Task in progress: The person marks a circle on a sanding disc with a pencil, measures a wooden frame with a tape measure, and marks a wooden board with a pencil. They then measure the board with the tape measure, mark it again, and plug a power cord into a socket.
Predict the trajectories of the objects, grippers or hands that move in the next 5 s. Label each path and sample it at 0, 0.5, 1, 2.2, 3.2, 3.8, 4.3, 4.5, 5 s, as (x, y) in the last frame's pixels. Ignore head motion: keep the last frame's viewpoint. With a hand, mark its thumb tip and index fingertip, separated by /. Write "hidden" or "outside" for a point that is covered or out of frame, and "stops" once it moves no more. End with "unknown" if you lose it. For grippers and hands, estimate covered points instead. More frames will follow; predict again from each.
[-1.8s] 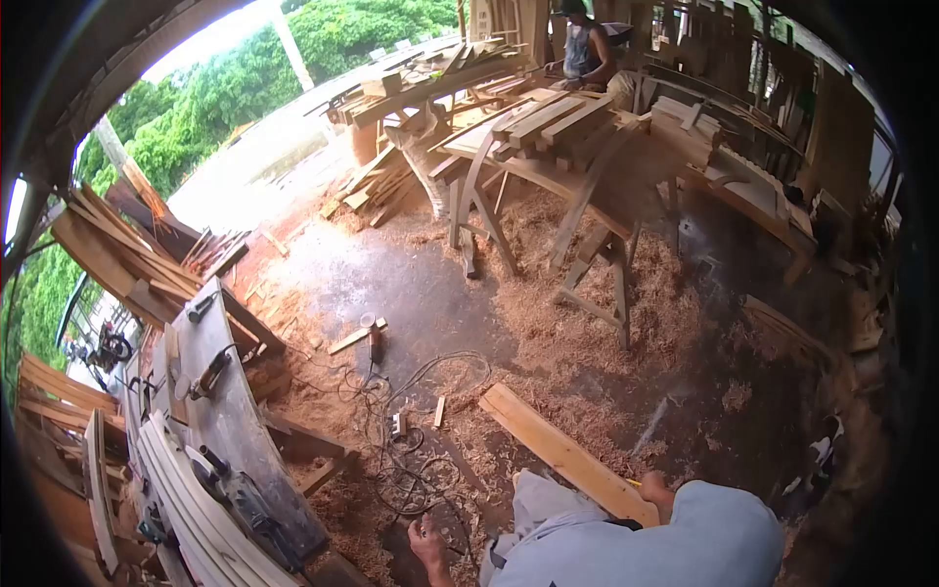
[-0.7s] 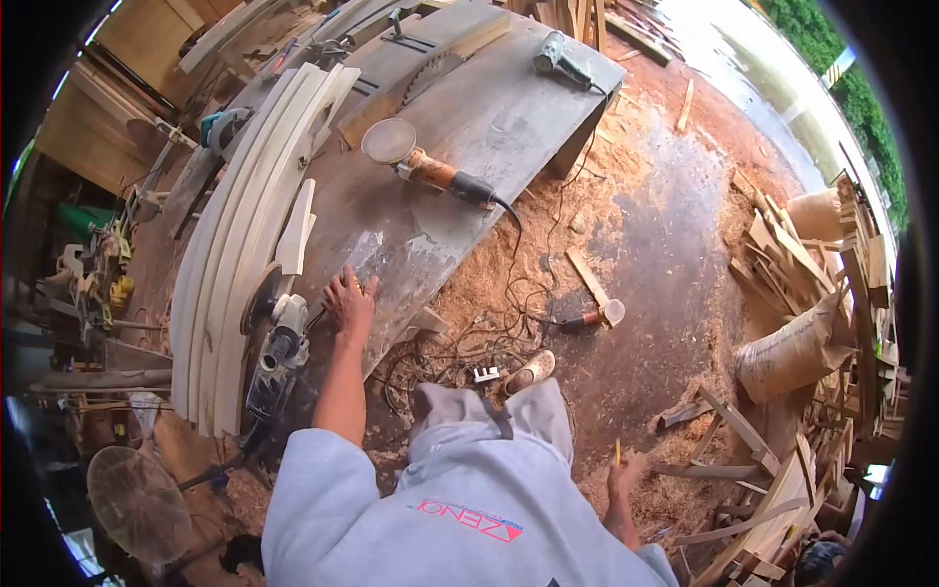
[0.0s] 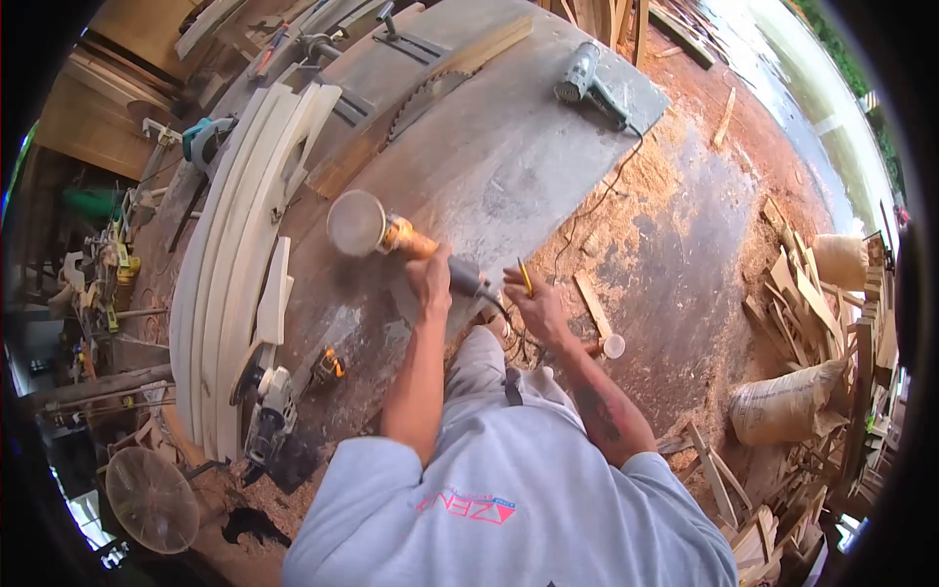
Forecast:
orange angle grinder with sanding disc: (415, 245) (391, 194) (497, 148) (515, 146) stops
yellow pencil: (525, 277) (507, 251) (562, 111) (549, 116) stops
left hand: (446, 244)/(436, 249) (435, 212)/(430, 213) (513, 196)/(484, 186) (529, 194)/(498, 180) stops
right hand: (508, 291)/(506, 271) (479, 269)/(475, 248) (580, 119)/(581, 114) (571, 120)/(567, 112) (571, 120)/(565, 115) (565, 124)/(559, 118) (570, 126)/(559, 122) (569, 125)/(561, 124) (566, 121)/(567, 114)

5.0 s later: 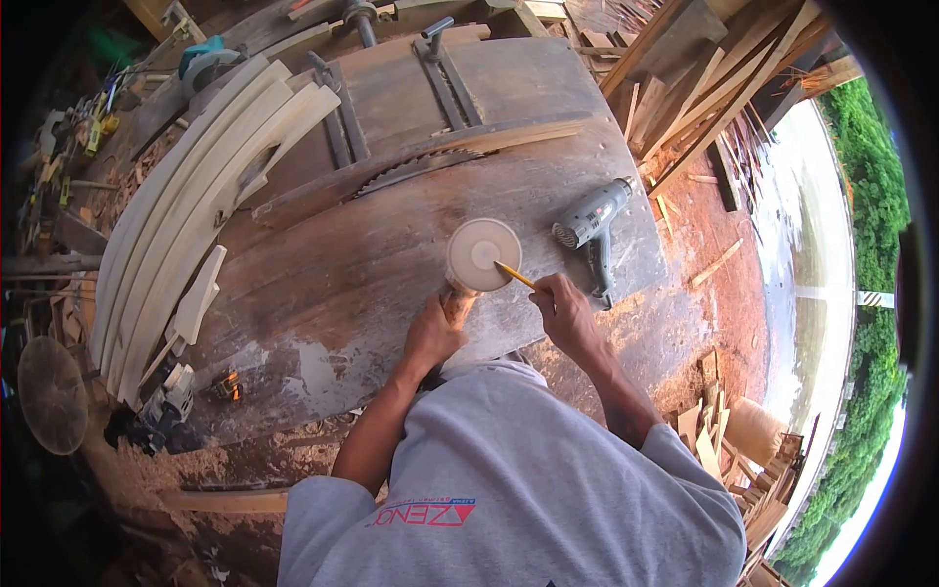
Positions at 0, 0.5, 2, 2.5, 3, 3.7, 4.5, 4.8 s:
orange angle grinder with sanding disc: (464, 293) (464, 293) (472, 262) (480, 255) (491, 250) (484, 260) (498, 227) (525, 267)
yellow pencil: (515, 276) (509, 278) (546, 321) (472, 369) (534, 359) (574, 361) (579, 361) (582, 359)
left hand: (459, 327)/(440, 299) (459, 328)/(440, 299) (479, 305)/(457, 278) (492, 296)/(458, 269) (500, 284)/(470, 264) (507, 315)/(461, 288) (515, 265)/(485, 248) (535, 306)/(525, 288)
right hand: (536, 291)/(543, 284) (533, 294)/(535, 291) (521, 341)/(544, 322) (467, 366)/(480, 352) (521, 355)/(538, 347) (558, 348)/(571, 347) (566, 349)/(578, 351) (571, 349)/(580, 354)

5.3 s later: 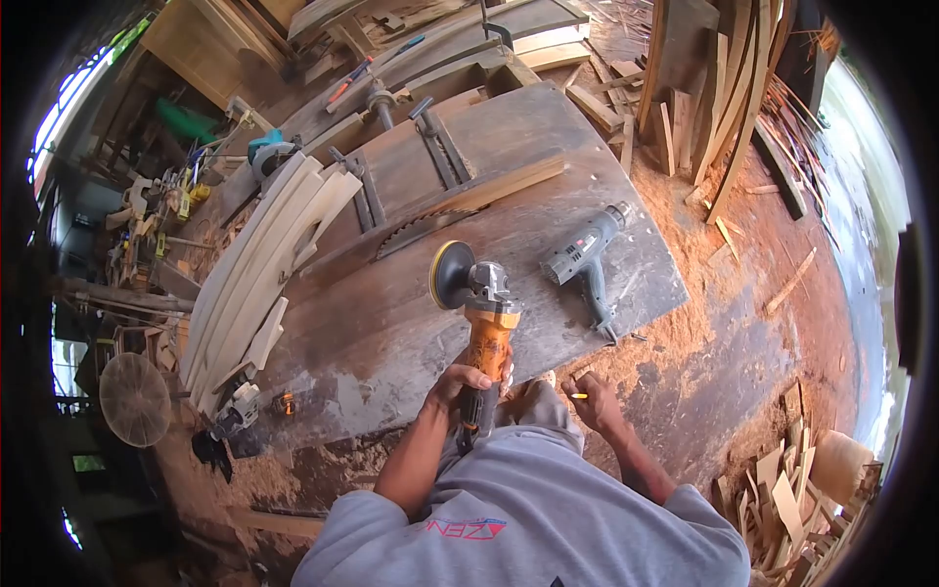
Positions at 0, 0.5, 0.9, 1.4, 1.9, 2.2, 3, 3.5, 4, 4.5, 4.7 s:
orange angle grinder with sanding disc: (489, 338) (506, 280) (513, 267) (509, 278) (517, 278) stops
yellow pencil: (578, 396) (598, 391) (595, 389) hidden hidden hidden (505, 350) hidden hidden hidden hidden
left hand: (486, 378)/(510, 348) (502, 315)/(486, 300) (512, 304)/(483, 282) (504, 343)/(465, 310) (375, 397)/(359, 379) (299, 447)/(296, 438) (225, 431)/(213, 430) (291, 426)/(277, 415) (304, 487)/(296, 483) (283, 537)/(282, 534) (292, 561)/(293, 559)
right hand: (566, 384)/(581, 390) (578, 381)/(592, 389) (574, 379)/(589, 387) (555, 377)/(569, 384) (491, 396)/(491, 397) (432, 413)/(423, 404) (493, 352)/(522, 345) (571, 306)/(593, 290) (457, 306)/(465, 290) (281, 411)/(272, 398) (290, 405)/(285, 386)

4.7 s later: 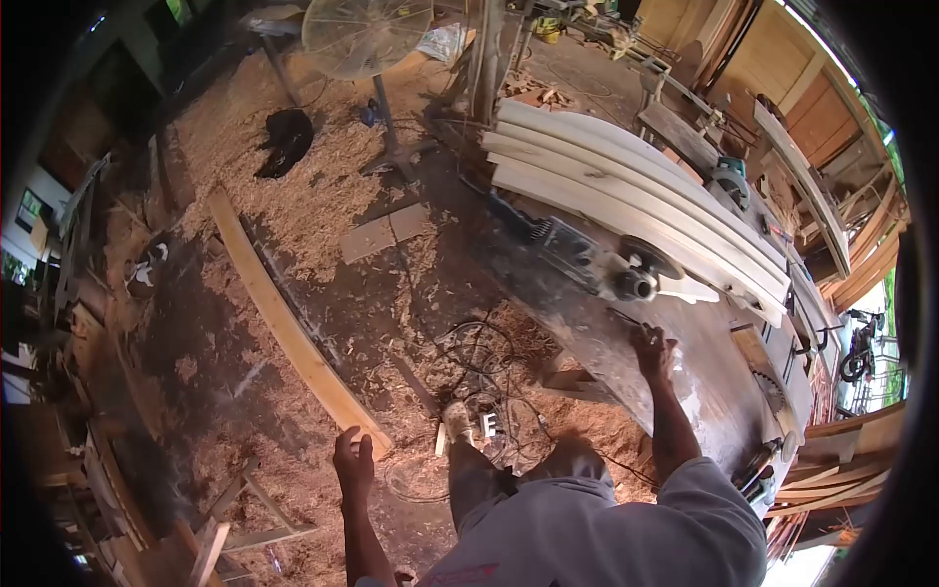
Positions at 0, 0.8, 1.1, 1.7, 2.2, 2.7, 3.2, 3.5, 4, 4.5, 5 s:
yellow pencil: hidden hidden (508, 285) (281, 164) (248, 98) (284, 54) hidden hidden hidden hidden hidden
black and orange tape measure: (646, 336) (632, 352) (495, 296) (269, 170) (251, 107) (284, 59) (318, 39) (322, 22) (383, 14) (427, 8) (425, 2)
left hand: (370, 434)/(361, 424) (379, 398)/(377, 390) (391, 287)/(400, 273) (257, 172)/(269, 173) (255, 103)/(261, 105) (282, 58)/(284, 63) (312, 17)/(315, 18) (321, 6)/(323, 7) outside/(352, 6) (388, 15)/(386, 19) (381, 27)/(378, 32)
right hand: (631, 336)/(651, 325) (621, 354)/(640, 342) (485, 296)/(490, 286) (280, 163)/(283, 163) (243, 105)/(254, 95) (276, 53)/(285, 59) (317, 35)/(321, 39) (322, 18)/(324, 23) (388, 10)/(386, 15) (434, 9)/(430, 10) (432, 5)/(428, 6)

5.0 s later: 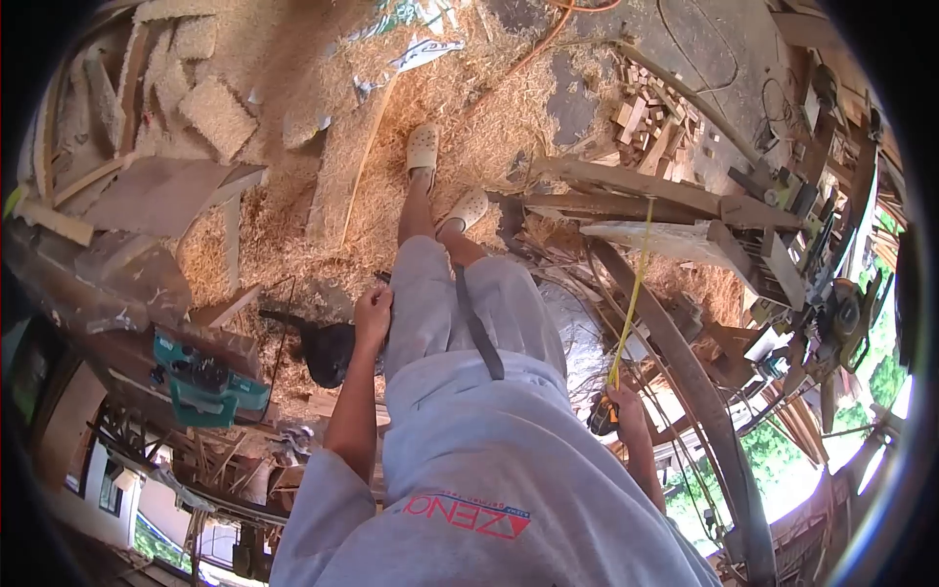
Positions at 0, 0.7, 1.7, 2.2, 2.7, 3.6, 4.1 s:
black and orange tape measure: (605, 412) (571, 372) (569, 401) (515, 404) (527, 393) (544, 458) (524, 463)
wooden chair frame: (678, 232) (678, 232) (678, 232) (678, 232) (694, 228) (624, 338) (604, 347)
left hand: (388, 286)/(388, 288) (413, 194)/(432, 204) (815, 243)/(808, 222) (775, 231)/(773, 214) (772, 262)/(775, 250) (681, 408)/(692, 408) (649, 432)/(659, 433)
right hand: (611, 383)/(602, 389) (565, 360)/(565, 360) (591, 396)/(586, 390) (539, 400)/(532, 392) (551, 388)/(545, 380) (570, 456)/(564, 450) (549, 463)/(544, 456)

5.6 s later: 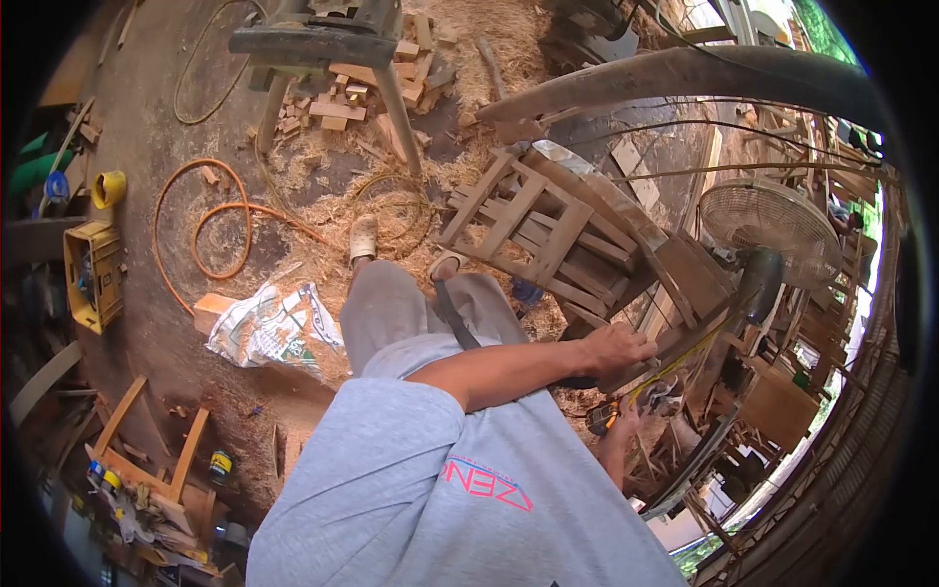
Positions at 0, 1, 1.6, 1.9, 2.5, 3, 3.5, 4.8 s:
black and orange tape measure: (603, 417) (587, 424) (592, 418) (592, 416) (587, 415) (591, 402) (583, 400) (560, 399)
wooden chair frame: (587, 247) (589, 261) (586, 259) (583, 260) (574, 256) (580, 255) (594, 255) (629, 233)
left hand: (627, 356)/(643, 346) (618, 364)/(625, 357) (621, 359)/(631, 353) (619, 355)/(629, 348) (616, 350)/(622, 344) (628, 318)/(639, 300) (613, 321)/(626, 302) (615, 225)/(604, 205)
right hand: (627, 392)/(621, 387) (610, 405)/(604, 402) (613, 396)/(607, 395) (612, 395)/(604, 395) (606, 393)/(601, 387) (609, 378)/(605, 373) (604, 378)/(600, 372) (585, 382)/(576, 380)

